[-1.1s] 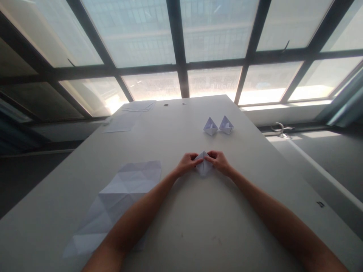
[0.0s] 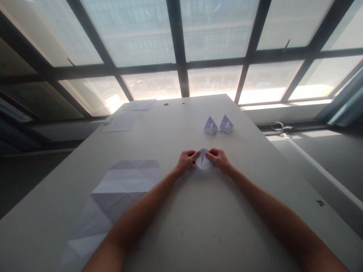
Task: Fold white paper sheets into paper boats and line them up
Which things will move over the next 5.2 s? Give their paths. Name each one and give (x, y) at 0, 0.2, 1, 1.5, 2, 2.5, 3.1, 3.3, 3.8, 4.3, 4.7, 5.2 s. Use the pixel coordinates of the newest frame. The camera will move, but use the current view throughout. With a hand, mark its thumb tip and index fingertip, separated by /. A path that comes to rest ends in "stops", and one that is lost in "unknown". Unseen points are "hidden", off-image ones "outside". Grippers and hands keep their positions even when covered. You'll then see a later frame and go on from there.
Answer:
white paper boat: (203, 159) (202, 156) (199, 150) (197, 150) (202, 158) (203, 166) (202, 160) (201, 157) (194, 150) (193, 150) (201, 163) (204, 153)
left hand: (201, 152)/(200, 158) (198, 150)/(199, 155) (185, 143)/(185, 146) (193, 148)/(192, 147) (199, 154)/(198, 152) (198, 151)/(200, 153) (198, 153)/(201, 155) (198, 153)/(201, 154) (188, 145)/(190, 145) (189, 145)/(190, 146) (194, 149)/(196, 149) (199, 152)/(196, 148)
right hand: (205, 154)/(207, 156) (207, 152)/(208, 155) (212, 147)/(215, 148) (207, 154)/(209, 152) (208, 154)/(205, 161) (202, 165)/(209, 168) (201, 160)/(207, 164) (199, 162)/(204, 166) (199, 159)/(202, 167) (203, 156)/(203, 165) (203, 166)/(212, 168) (205, 159)/(212, 163)

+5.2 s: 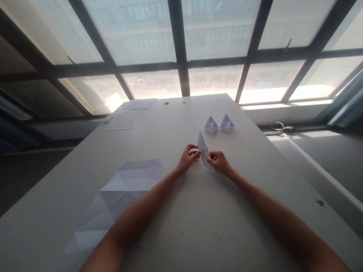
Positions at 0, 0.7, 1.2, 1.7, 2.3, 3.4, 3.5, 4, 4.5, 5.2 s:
white paper boat: (205, 153) (203, 157) (202, 157) (200, 160) (203, 158) (204, 153) (204, 153) (205, 153) (204, 153) (205, 147)
left hand: (200, 151)/(196, 147) (201, 155)/(201, 149) (200, 155)/(201, 151) (199, 158)/(201, 152) (200, 158)/(202, 152) (199, 154)/(198, 148) (198, 153)/(196, 147) (191, 150)/(192, 146) stops
right hand: (206, 158)/(213, 162) (207, 153)/(211, 161) (209, 154)/(212, 161) (206, 158)/(208, 157) (208, 155)/(207, 151) (213, 151)/(213, 147) (214, 150)/(214, 147) (205, 150)/(207, 152) (205, 153)/(206, 155) (200, 136)/(201, 139)

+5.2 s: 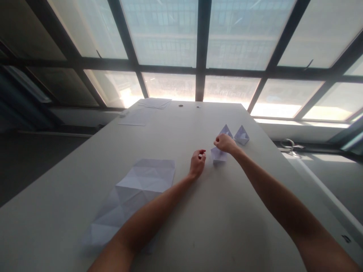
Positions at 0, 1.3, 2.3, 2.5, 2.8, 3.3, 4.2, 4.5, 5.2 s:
white paper boat: (218, 155) (212, 153) (210, 135) stops
creased white paper sheet: (136, 200) (136, 200) (136, 200) (136, 200) (136, 200) (136, 200) (201, 194) (225, 191) (224, 185)
left hand: (204, 154)/(205, 151) (207, 154)/(205, 146) (202, 156)/(199, 147) (202, 157)/(200, 148) (202, 156)/(201, 149) (202, 149)/(205, 144) (191, 194)/(191, 177) (215, 183)/(214, 169) unknown
right hand: (215, 143)/(215, 146) (219, 153)/(220, 155) (213, 136)/(215, 134) (212, 135)/(215, 133) (215, 134)/(216, 132) (228, 140)/(227, 144) (210, 171)/(207, 170) (222, 170)/(220, 162) (226, 166)/(227, 157)

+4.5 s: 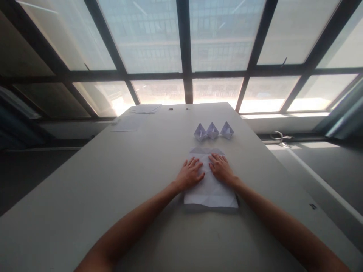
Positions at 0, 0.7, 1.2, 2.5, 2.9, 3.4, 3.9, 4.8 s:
right hand: (210, 164)/(208, 157) (214, 160)/(214, 152) (216, 156)/(216, 149) (199, 142)/(200, 137) (210, 160)/(209, 153) (215, 159)/(215, 152) (214, 160)/(211, 153) unknown

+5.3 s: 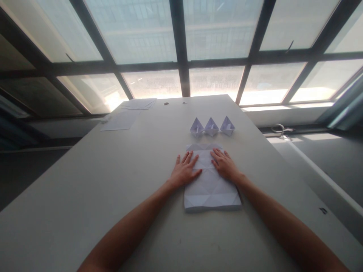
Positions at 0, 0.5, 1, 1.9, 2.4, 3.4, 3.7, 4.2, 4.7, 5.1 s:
creased white paper sheet: (210, 178) (210, 178) (210, 178) (210, 177) (207, 174) (205, 166) (201, 161) (201, 161) (205, 167) (205, 169)
right hand: (213, 161)/(211, 152) (215, 160)/(211, 152) (215, 160)/(211, 152) (214, 160)/(210, 152) (210, 170)/(206, 158) (217, 156)/(217, 149) (216, 156)/(219, 144) (215, 158)/(217, 145) (213, 163)/(207, 151) (205, 168)/(203, 156)

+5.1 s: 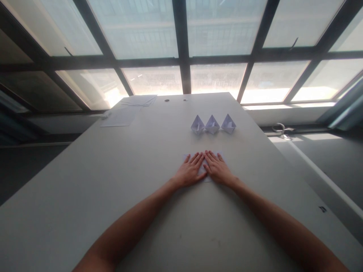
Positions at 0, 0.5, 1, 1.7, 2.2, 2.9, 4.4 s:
left hand: (207, 172)/(206, 156) (204, 168)/(196, 152) (201, 165)/(193, 151) (202, 164)/(203, 160) (201, 165)/(204, 160) (193, 166)/(205, 160) (200, 163)/(201, 152)
right hand: (205, 165)/(203, 154) (216, 157)/(216, 148) (217, 157)/(217, 148) (214, 160)/(210, 157) (220, 154)/(219, 148) (216, 157)/(221, 142) (203, 173)/(199, 169)

